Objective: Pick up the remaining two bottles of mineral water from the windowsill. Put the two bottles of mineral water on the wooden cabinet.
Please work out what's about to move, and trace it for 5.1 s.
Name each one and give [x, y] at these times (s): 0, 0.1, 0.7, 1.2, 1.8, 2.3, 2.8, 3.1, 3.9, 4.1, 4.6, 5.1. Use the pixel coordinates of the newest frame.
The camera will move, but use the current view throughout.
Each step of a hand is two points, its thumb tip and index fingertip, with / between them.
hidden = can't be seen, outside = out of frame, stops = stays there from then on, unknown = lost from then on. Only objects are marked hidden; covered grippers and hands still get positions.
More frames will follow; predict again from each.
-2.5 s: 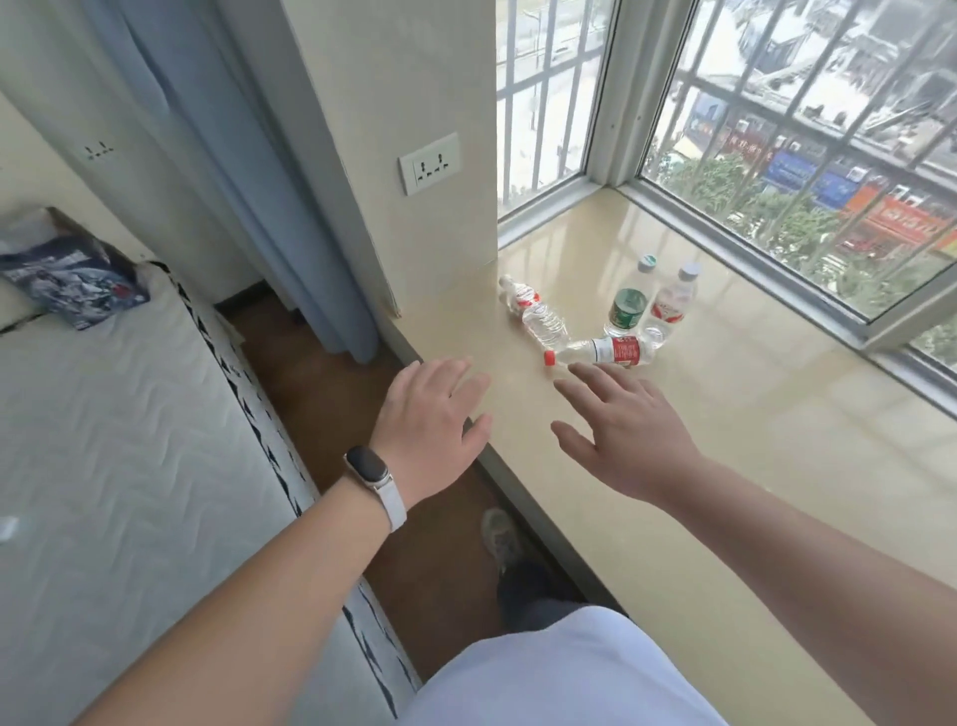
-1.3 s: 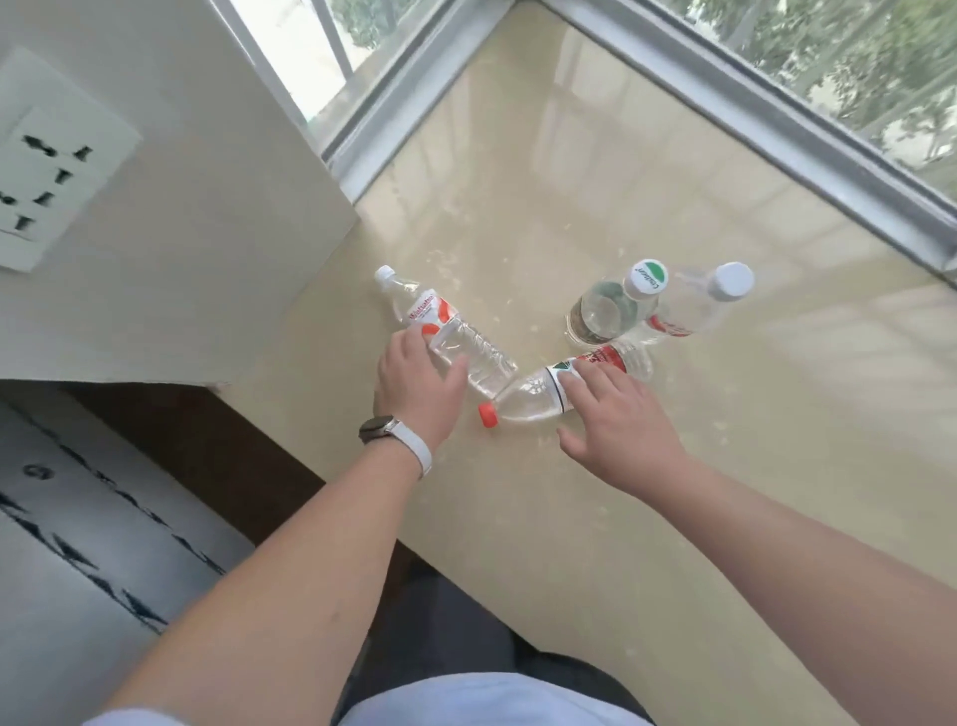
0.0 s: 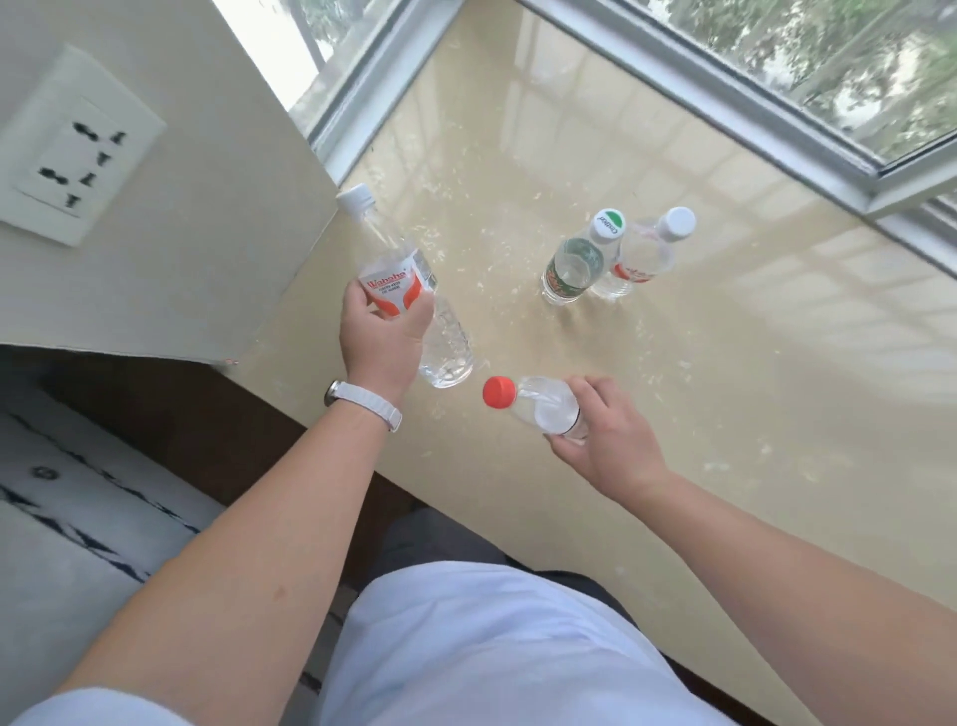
white-capped bottle with orange label: [407, 290] [401, 289] [497, 353] [807, 661] outside outside outside outside outside outside outside outside
red-capped water bottle: [544, 406] [549, 410] [682, 498] outside outside outside outside outside outside outside outside outside
left hand: [428, 299]/[399, 290] [426, 302]/[395, 290] [524, 406]/[504, 321] outside/[832, 636] outside outside outside outside outside unknown
right hand: [554, 441]/[563, 388] [551, 448]/[567, 393] [620, 530]/[695, 497] outside outside outside outside outside outside outside outside outside

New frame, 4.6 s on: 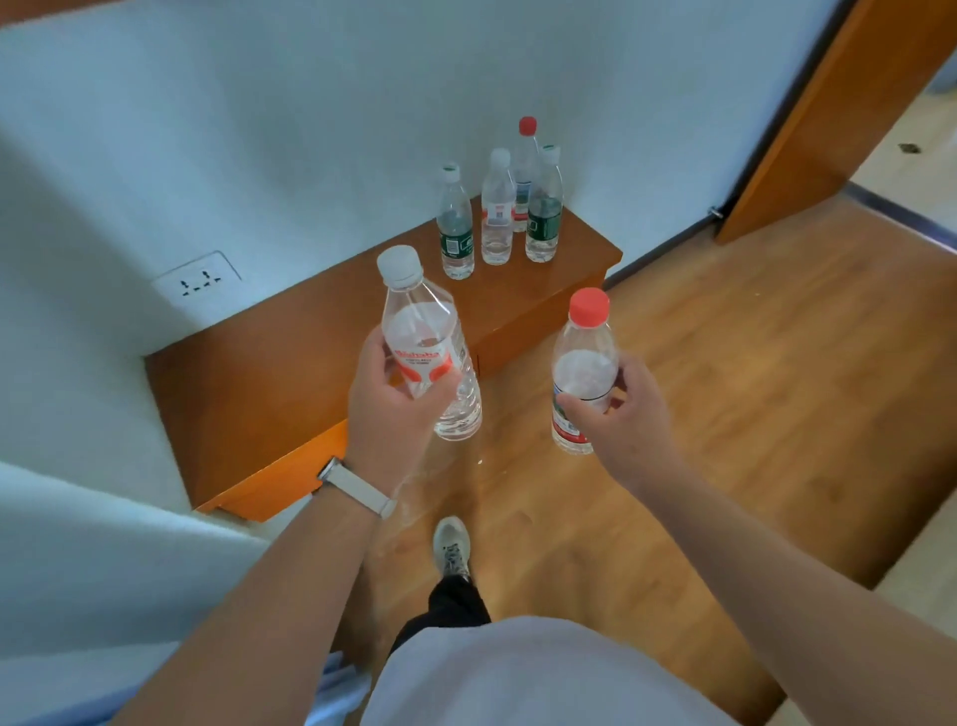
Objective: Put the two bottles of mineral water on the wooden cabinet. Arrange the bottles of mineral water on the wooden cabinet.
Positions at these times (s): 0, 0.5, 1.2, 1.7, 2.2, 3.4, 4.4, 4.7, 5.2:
white-capped bottle with orange label: [429, 347] [433, 231] [445, 239] [442, 253] [445, 252] hidden hidden hidden hidden
red-capped water bottle: [583, 374] [534, 241] [514, 239] [489, 245] [489, 246] hidden hidden hidden hidden
left hand: [456, 369]/[414, 321] [457, 246]/[426, 205] [467, 253]/[427, 231] [461, 267]/[416, 260] [464, 301]/[440, 295] outside unknown
right hand: [559, 396]/[589, 357] [508, 251]/[539, 228] [504, 254]/[515, 226] [488, 261]/[487, 228] [510, 267]/[512, 249] outside unknown

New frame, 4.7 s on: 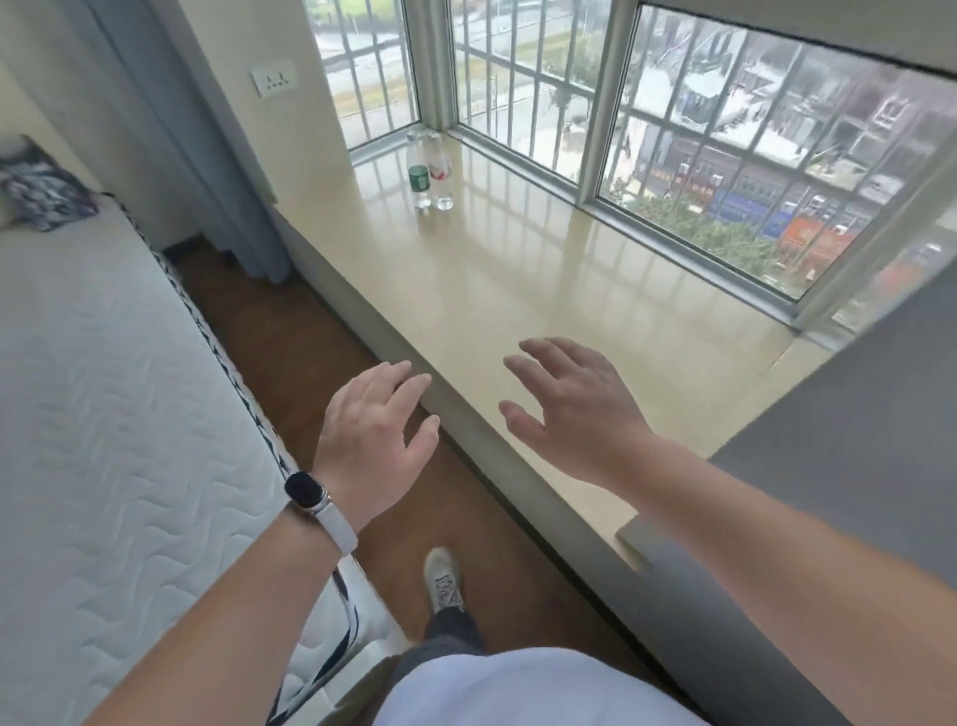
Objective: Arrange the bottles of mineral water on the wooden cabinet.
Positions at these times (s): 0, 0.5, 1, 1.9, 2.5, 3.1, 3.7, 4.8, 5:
green-label water bottle: [419, 174] [419, 174] [419, 174] [419, 174] [419, 174] [419, 174] [416, 160] [394, 150] [412, 177]
white-capped bottle with orange label: [440, 172] [440, 172] [440, 172] [440, 172] [440, 172] [440, 172] [439, 162] [397, 173] [405, 213]
left hand: [427, 418]/[419, 383] [313, 275]/[312, 256] [278, 223]/[277, 212] [337, 113]/[339, 102] [361, 126]/[369, 120] [413, 160]/[417, 150] [412, 151]/[416, 144] [373, 138]/[395, 129] [387, 163]/[417, 157]
right hand: [507, 400]/[509, 362] [351, 260]/[369, 245] [319, 215]/[328, 199] [374, 119]/[388, 113] [394, 130]/[416, 128] [427, 154]/[456, 153] [422, 152]/[445, 148] [381, 151]/[401, 150] [386, 184]/[409, 197]

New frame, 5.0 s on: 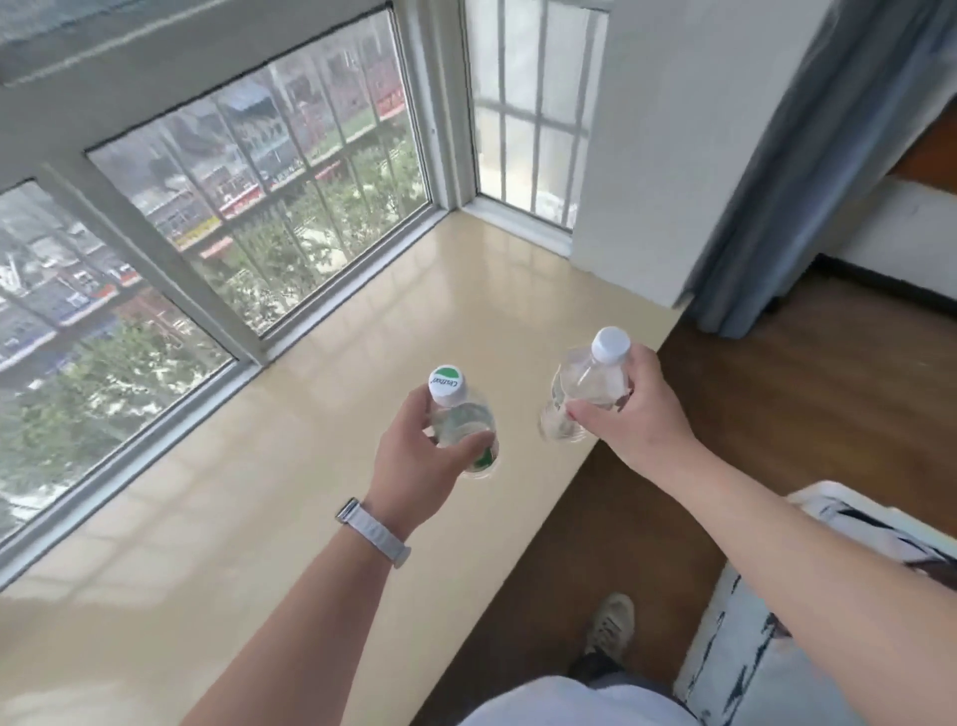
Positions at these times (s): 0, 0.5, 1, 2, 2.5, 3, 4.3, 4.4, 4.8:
green-label water bottle: [464, 422] [748, 303] [897, 259] outside outside outside outside outside outside
white-capped bottle with orange label: [585, 388] [866, 314] outside outside outside outside outside outside outside
left hand: [489, 434]/[457, 395] [794, 303]/[766, 269] [945, 255]/[928, 228] outside outside outside outside outside outside
right hand: [568, 403]/[602, 353] [865, 313]/[909, 279] outside outside outside outside outside outside outside

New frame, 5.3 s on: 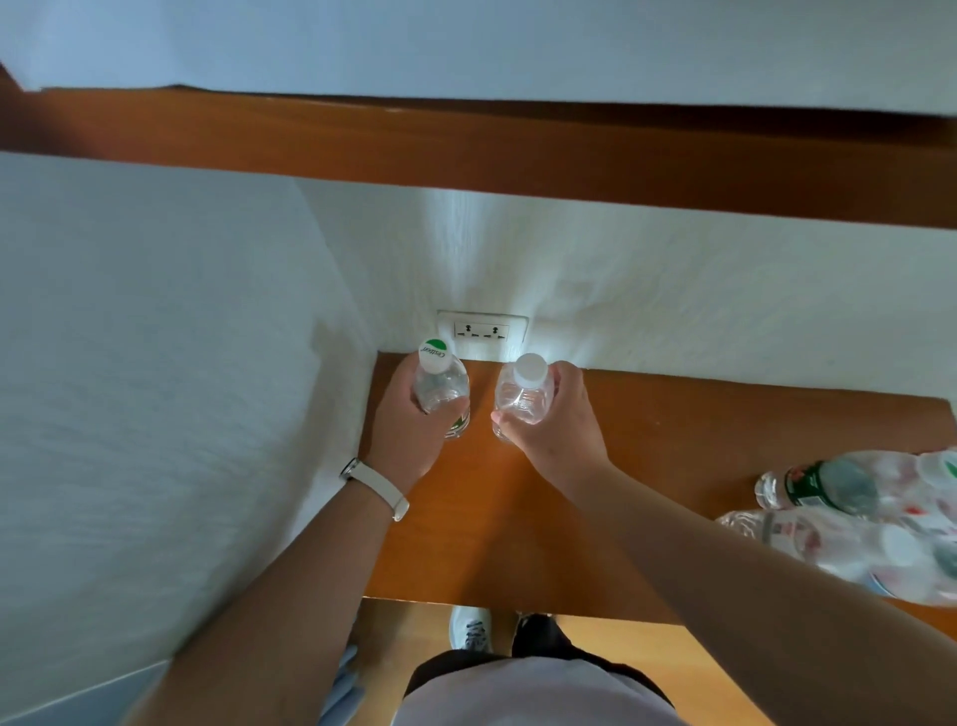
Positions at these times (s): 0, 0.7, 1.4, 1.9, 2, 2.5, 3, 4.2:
white-capped bottle with orange label: [812, 539] [812, 539] [812, 539] [812, 539] [801, 541] [751, 504] [629, 428] [597, 404]
red-capped water bottle: [912, 576] [912, 576] [896, 564] [885, 555] [875, 557] [825, 549] [709, 449] [661, 405]
left hand: [469, 399]/[440, 359] [512, 487]/[498, 438] [860, 551]/[843, 486] [887, 567]/[877, 504] [880, 563]/[855, 506] [818, 511]/[799, 474] [674, 416]/[671, 401] [641, 390]/[614, 367]
right hand: [495, 415]/[544, 368] [579, 451]/[610, 401] outside [925, 586]/[945, 541] [912, 593]/[934, 539] [856, 570]/[882, 536] [723, 458]/[742, 425] [668, 414]/[679, 375]

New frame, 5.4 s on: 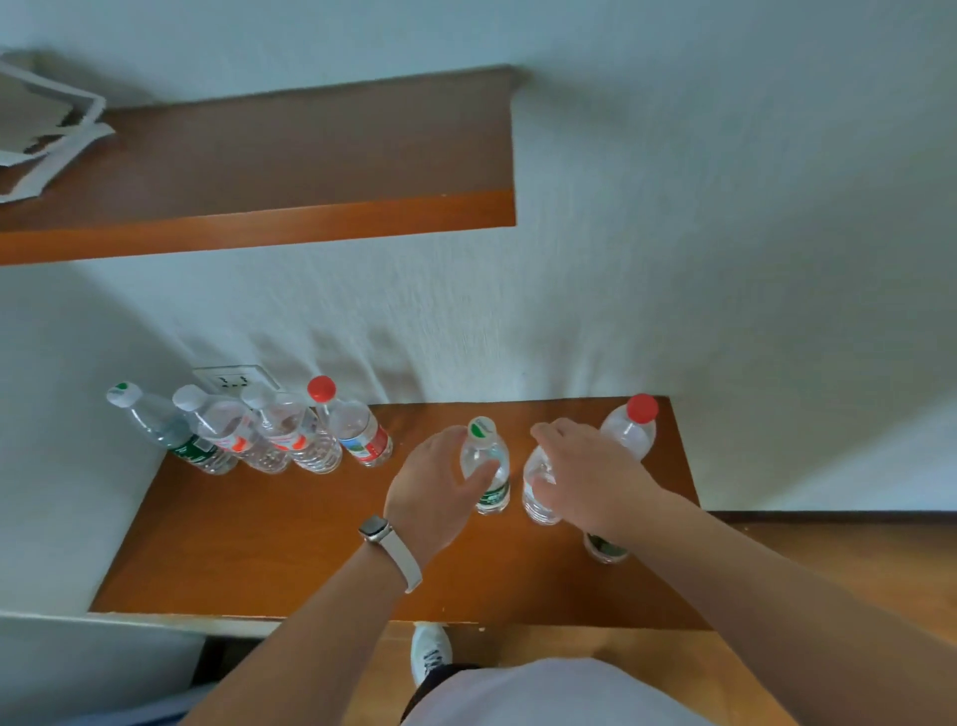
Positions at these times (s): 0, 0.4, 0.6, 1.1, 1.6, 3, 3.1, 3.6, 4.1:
green-label water bottle: [484, 466] [486, 460] [471, 455] [416, 425] stops
white-capped bottle with orange label: [541, 486] [541, 481] [527, 478] [469, 427] [461, 416] [475, 408] stops
green-label water bottle: [606, 540] [606, 540] [606, 540] [606, 540] [606, 540] [606, 540] [606, 540] [606, 540] [584, 464]
left hand: [494, 459]/[470, 431] [494, 440]/[480, 424] [468, 431]/[455, 416] [415, 403]/[407, 389] [407, 395]/[400, 384] [494, 438]/[495, 408] [540, 459]/[536, 422] [652, 517]/[626, 478] [593, 448]/[580, 434]
right hand: [527, 468]/[529, 430] [535, 461]/[540, 449] [518, 450]/[524, 434] [457, 399]/[475, 386] [450, 391]/[466, 378] [525, 393]/[543, 354] [568, 397]/[589, 359] [635, 451]/[655, 402] [610, 424]/[618, 415]

